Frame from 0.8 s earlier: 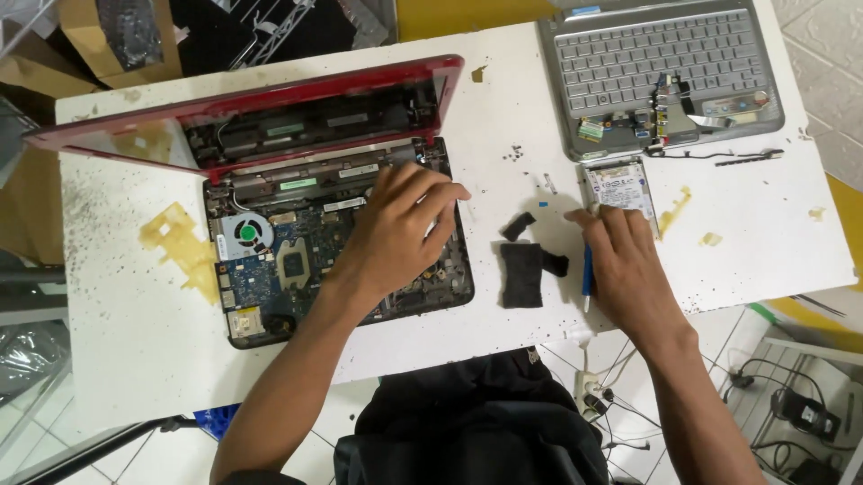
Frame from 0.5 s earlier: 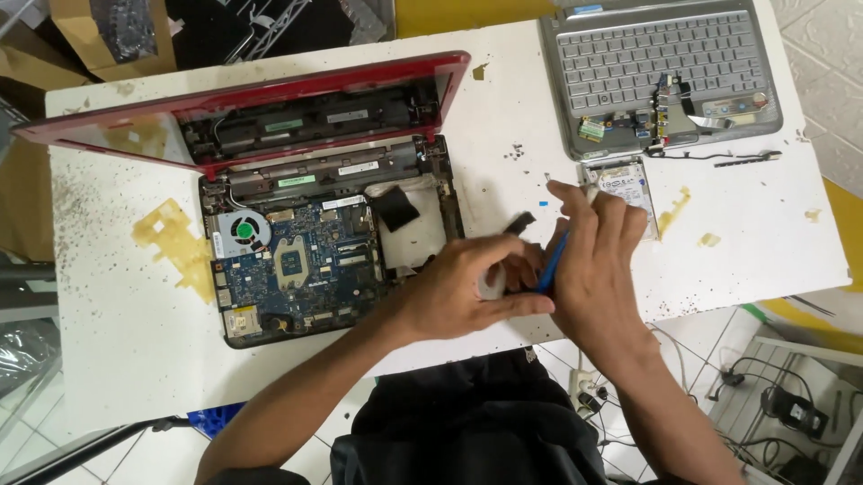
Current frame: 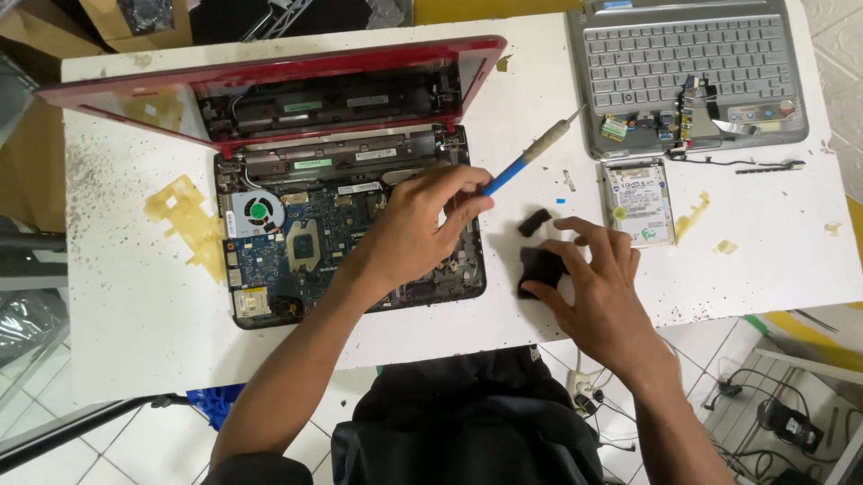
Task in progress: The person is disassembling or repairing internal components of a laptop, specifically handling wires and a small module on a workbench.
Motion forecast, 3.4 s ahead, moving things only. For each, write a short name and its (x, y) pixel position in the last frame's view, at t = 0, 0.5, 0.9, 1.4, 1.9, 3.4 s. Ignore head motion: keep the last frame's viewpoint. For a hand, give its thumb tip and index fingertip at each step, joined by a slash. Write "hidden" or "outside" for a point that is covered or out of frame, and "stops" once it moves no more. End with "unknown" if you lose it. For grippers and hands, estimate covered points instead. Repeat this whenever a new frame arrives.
blue-handled screwdriver: (527, 156) (506, 149) (500, 141) (495, 137) (504, 149) (548, 236)
large black fabric pad: (541, 271) (464, 319) (454, 304) (494, 291) (514, 297) (515, 300)
left hand: (487, 207)/(487, 186) (474, 187)/(476, 170) (468, 183)/(472, 163) (467, 182)/(478, 155) (476, 196)/(479, 171) (528, 299)/(520, 266)
right hand: (530, 287)/(542, 245) (465, 318)/(450, 311) (449, 299)/(441, 286) (489, 299)/(487, 285) (505, 302)/(505, 291) (534, 245)/(541, 233)

